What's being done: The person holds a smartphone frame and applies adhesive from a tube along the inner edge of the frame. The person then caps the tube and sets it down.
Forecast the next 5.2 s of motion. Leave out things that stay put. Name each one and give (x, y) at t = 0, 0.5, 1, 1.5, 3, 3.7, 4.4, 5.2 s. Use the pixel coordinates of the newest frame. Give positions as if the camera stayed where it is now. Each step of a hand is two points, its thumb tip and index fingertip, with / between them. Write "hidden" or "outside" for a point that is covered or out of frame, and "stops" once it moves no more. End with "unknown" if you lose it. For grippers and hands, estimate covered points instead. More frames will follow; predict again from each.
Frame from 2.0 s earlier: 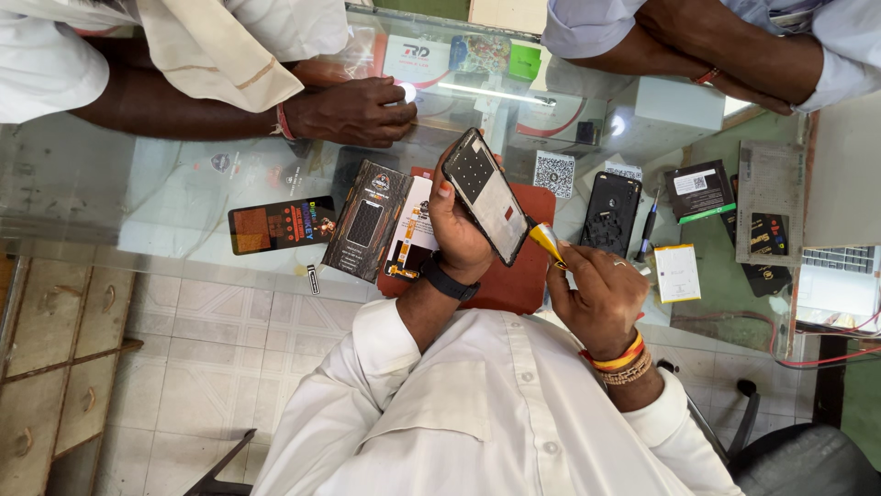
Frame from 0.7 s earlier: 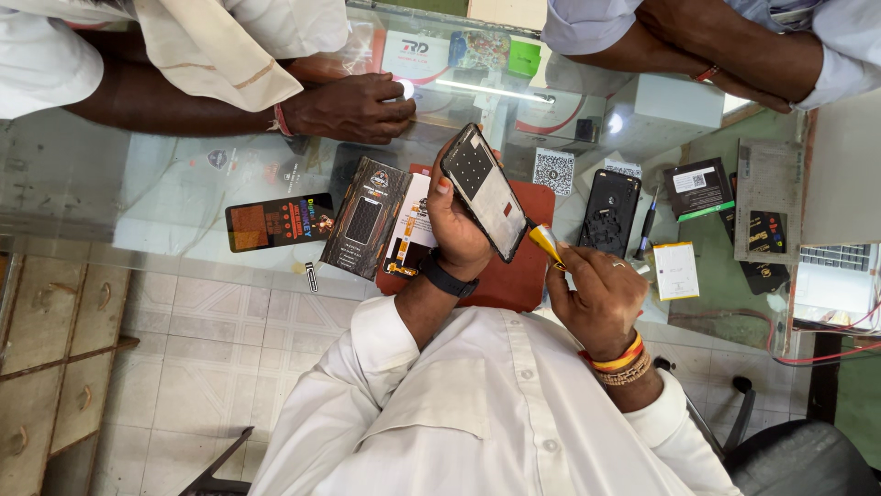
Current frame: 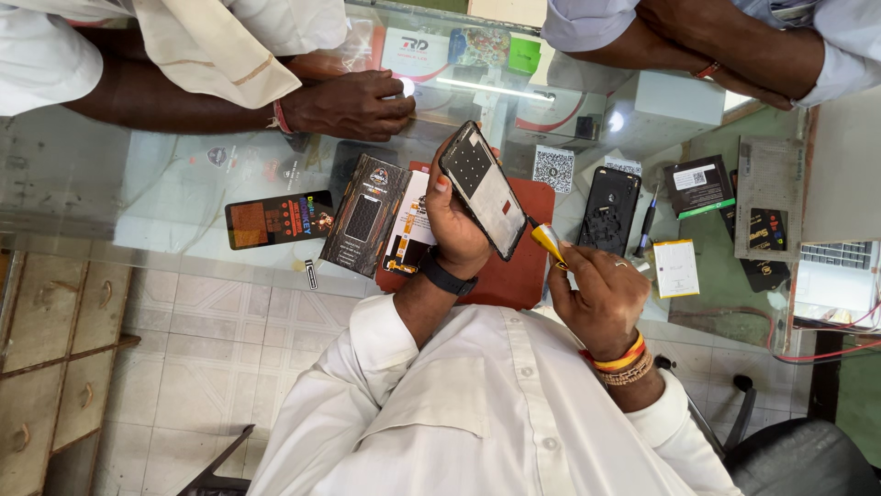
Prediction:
smartphone frame: (483, 190) (483, 190) (483, 190) (483, 190) (481, 190) (476, 191) (462, 195) (459, 202)
yellow adhesive tube: (549, 242) (549, 244) (550, 244) (550, 247) (556, 252) (568, 244) (610, 243) (603, 251)
left hand: (443, 177)/(465, 134) (444, 178)/(465, 134) (444, 178)/(466, 134) (444, 179)/(465, 134) (440, 182)/(464, 132) (421, 171)/(468, 129) (407, 172)/(445, 140) (411, 174)/(445, 153)
right hand: (560, 259)/(562, 244) (560, 260)/(562, 246) (562, 260)/(563, 245) (561, 262)/(562, 248) (566, 268)/(568, 253) (575, 258)/(582, 245) (614, 253)/(623, 235) (606, 259)/(610, 245)

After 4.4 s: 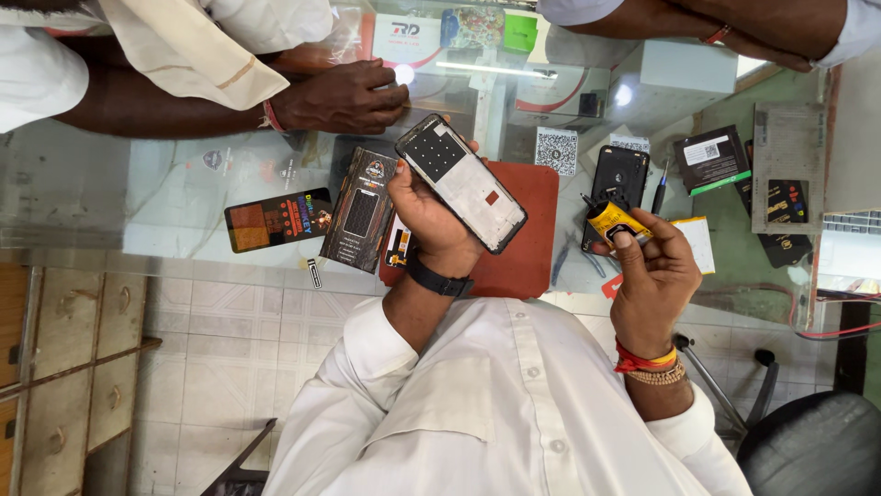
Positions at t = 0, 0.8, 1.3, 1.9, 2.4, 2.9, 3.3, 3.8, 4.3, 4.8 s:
smartphone frame: (461, 183) (458, 190) (486, 200) (501, 208) (506, 202) stops
yellow adhesive tube: (618, 225) (610, 234) (651, 237) (667, 247) (611, 258) (530, 275) (529, 259) (549, 252) (549, 238) (552, 242)
small white tube cap: hidden hidden hidden hidden hidden hidden hidden (665, 239) (600, 216) (605, 219)
left hand: (402, 163)/(439, 126) (407, 165)/(441, 140) (447, 163)/(486, 154) (453, 143)/(494, 163) (537, 246)/(535, 199) (535, 289)/(539, 250) (532, 265)/(542, 244) (558, 268)/(563, 238) (558, 251)/(564, 223) (564, 255)/(564, 227)
right hand: (622, 234)/(631, 215) (614, 242)/(618, 226) (653, 245)/(661, 232) (670, 256)/(677, 246) (622, 262)/(620, 237) (618, 270)/(617, 257) (662, 256)/(652, 246) (655, 244)/(660, 230) (596, 220)/(599, 201) (602, 225)/(606, 205)

